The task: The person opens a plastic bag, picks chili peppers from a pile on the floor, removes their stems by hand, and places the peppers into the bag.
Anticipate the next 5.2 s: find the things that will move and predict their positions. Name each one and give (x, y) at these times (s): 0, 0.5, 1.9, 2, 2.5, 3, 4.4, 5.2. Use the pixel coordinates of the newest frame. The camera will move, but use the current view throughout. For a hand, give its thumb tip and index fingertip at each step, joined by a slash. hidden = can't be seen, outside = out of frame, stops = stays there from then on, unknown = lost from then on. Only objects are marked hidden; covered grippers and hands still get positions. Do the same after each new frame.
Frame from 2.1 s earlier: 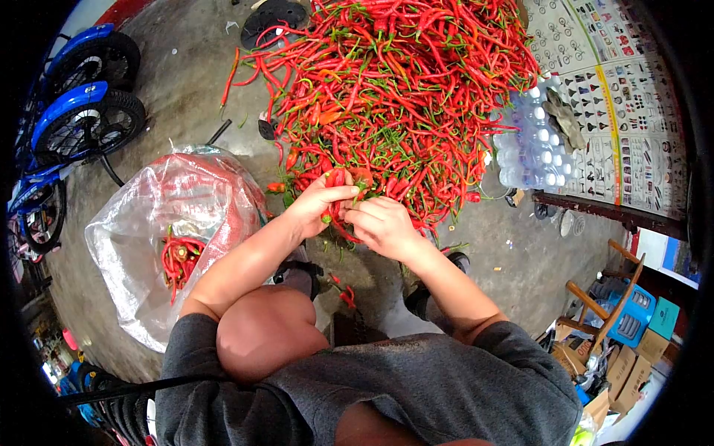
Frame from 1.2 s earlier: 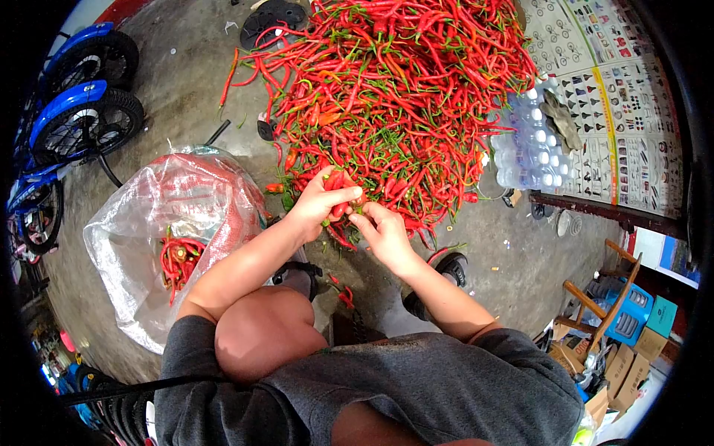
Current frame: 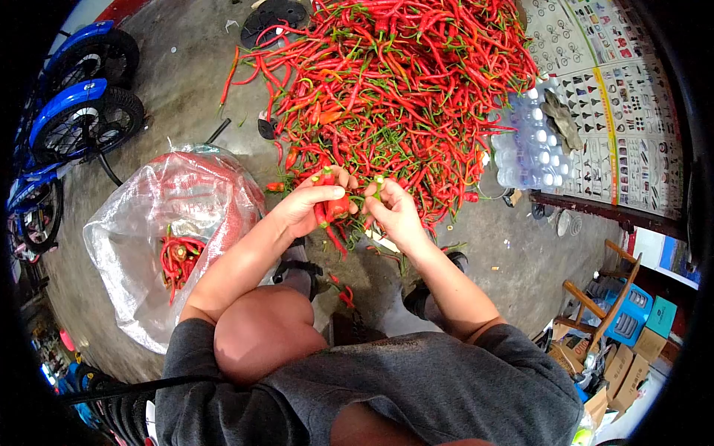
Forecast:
bunch of red chili peppers: (332, 204) (335, 202) (302, 182) (301, 183) (316, 196) (317, 212) (332, 203) (324, 201)
left hand: (341, 190)/(345, 183) (348, 189)/(351, 180) (308, 163)/(311, 150) (298, 160)/(313, 149) (330, 177)/(340, 168) (338, 201)/(352, 204) (352, 205)/(346, 191) (343, 199)/(336, 191)
right hand: (364, 201)/(367, 195) (364, 203)/(369, 189) (370, 163)/(380, 142) (369, 144)/(377, 129) (370, 201)/(375, 192) (358, 255)/(354, 251) (388, 187)/(383, 180) (406, 187)/(422, 176)

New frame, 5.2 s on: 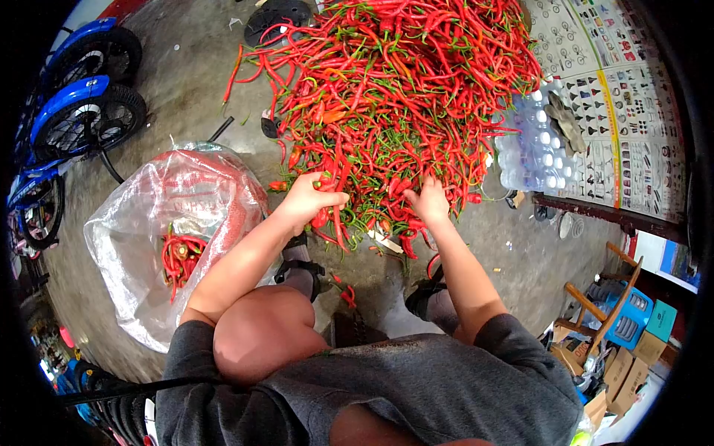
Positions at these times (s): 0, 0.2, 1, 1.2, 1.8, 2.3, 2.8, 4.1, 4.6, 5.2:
bunch of red chili peppers: (328, 201) (327, 200) (326, 199) (323, 198) (315, 200) (320, 208) (330, 207) (327, 204) (332, 204) (265, 203)
left hand: (346, 199)/(340, 191) (345, 198)/(344, 193) (344, 182)/(350, 173) (338, 179)/(339, 176) (324, 178)/(328, 177) (332, 186)/(336, 190) (350, 188)/(348, 183) (342, 185)/(348, 173) (342, 195)/(343, 187) (281, 196)/(281, 180)
right hand: (410, 188)/(426, 177) (416, 189)/(425, 191) (348, 221)/(351, 229) (346, 232)/(358, 230) (408, 180)/(406, 158) (422, 185)/(426, 184) (374, 227)/(379, 223) (371, 185)/(360, 196) (364, 211)/(365, 224) (349, 247)/(343, 244)

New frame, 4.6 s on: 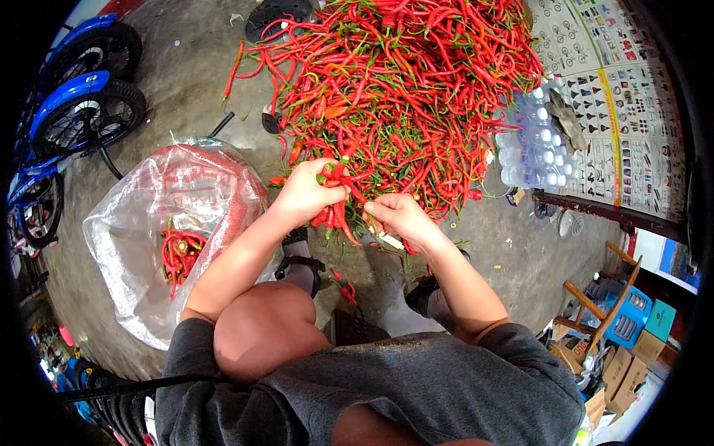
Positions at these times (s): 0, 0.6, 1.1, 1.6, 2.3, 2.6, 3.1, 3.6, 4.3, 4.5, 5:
bunch of red chili peppers: (334, 198) (268, 197) (179, 252) stops
bunch of red chili peppers: hidden hidden hidden hidden (343, 118) (345, 140) (361, 171) (315, 161) (330, 192) (309, 179) (310, 183)
left hand: (344, 190)/(345, 181) (284, 189)/(284, 174) (174, 264)/(166, 248) outside outside (339, 152)/(338, 142) (357, 182)/(360, 163) (324, 143)/(325, 156) (342, 166)/(353, 163) (312, 161)/(318, 154) (317, 173)/(320, 171)
right hand: (366, 206)/(367, 219) (351, 241)/(345, 239) (406, 179)/(399, 181) (341, 128)/(331, 113) (342, 121)/(347, 110) (352, 154)/(355, 142) (369, 165)/(373, 175) (348, 113)/(353, 94) (344, 222)/(341, 204) (374, 178)/(365, 159) (333, 168)/(333, 162)

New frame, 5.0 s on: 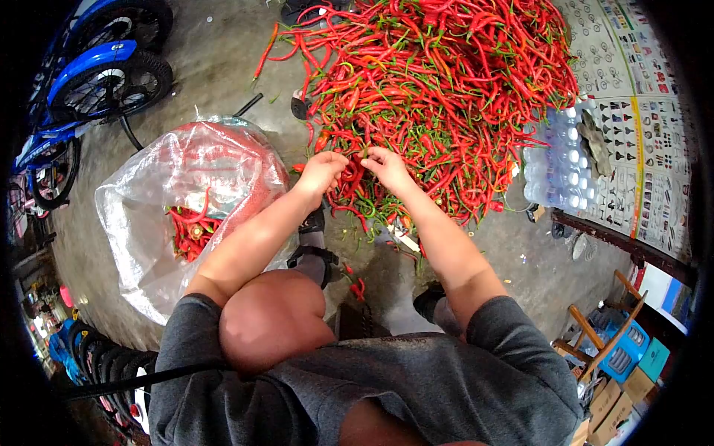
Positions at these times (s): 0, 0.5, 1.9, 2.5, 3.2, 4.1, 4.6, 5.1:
bunch of red chili peppers: (335, 174) (349, 164) (376, 172) (373, 209) (315, 138) (363, 164) (319, 137) (315, 139)
left hand: (343, 165)/(346, 163) (351, 174)/(347, 161) (378, 198)/(374, 191) (379, 222)/(377, 207) (333, 143)/(325, 139) (366, 170)/(377, 155) (336, 128)/(336, 122) (307, 112)/(320, 117)
right hand: (360, 162)/(360, 156) (365, 158)/(366, 158) (417, 150)/(400, 155) (392, 201)/(396, 197) (379, 173)/(384, 165) (382, 175)/(383, 172) (371, 172)/(385, 142) (399, 141)/(391, 136)

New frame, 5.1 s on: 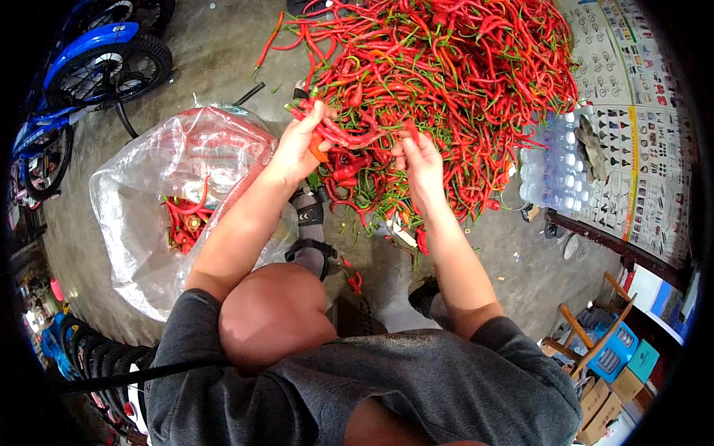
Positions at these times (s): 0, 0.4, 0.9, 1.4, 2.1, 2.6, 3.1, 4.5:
bunch of red chili peppers: (324, 130) (355, 160) (363, 178) (348, 158) (361, 165) (371, 192) (364, 190) (330, 137)
left hand: (317, 102)/(329, 109) (378, 154)/(381, 151) (374, 194)/(374, 187) (361, 169)/(362, 156) (380, 165)/(384, 162) (379, 202)/(381, 199) (360, 189)/(371, 181) (344, 143)/(344, 134)
right hand: (407, 137)/(398, 131) (377, 152)/(374, 153) (388, 171)/(388, 177) (400, 157)/(407, 141) (400, 181)/(410, 168) (408, 176)/(400, 178) (401, 189)/(402, 201) (385, 181)/(380, 175)

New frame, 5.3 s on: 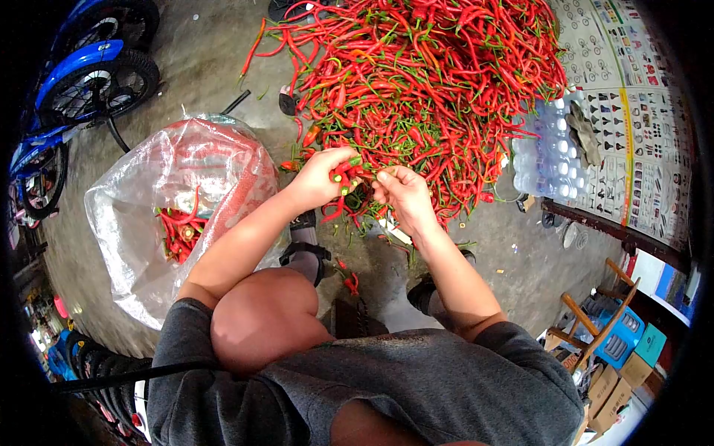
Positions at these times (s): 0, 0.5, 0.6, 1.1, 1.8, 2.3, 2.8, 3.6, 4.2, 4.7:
bunch of red chili peppers: (345, 176) (320, 154) (318, 154) (334, 158) (325, 155) (154, 198) (191, 224) (188, 231) stops
small red chili pepper: hidden hidden hidden hidden hidden hidden (385, 149) (356, 175) (370, 201) (369, 217)
left hand: (357, 183)/(356, 164) (336, 163)/(333, 151) (334, 163)/(332, 152) (355, 165)/(350, 150) (337, 152)/(337, 141) (151, 197)/(154, 170) (206, 241)/(199, 208) (362, 173)/(365, 170) (376, 208)/(372, 203) (370, 228)/(373, 229)
right hand: (382, 172)/(378, 175) (369, 154)/(376, 135) (355, 149)/(362, 131) (359, 169)/(358, 157) (385, 176)/(388, 178) (400, 182)/(393, 176) (387, 161)/(385, 147) (367, 211)/(365, 189) (374, 202)/(382, 199) (380, 223)/(381, 222)

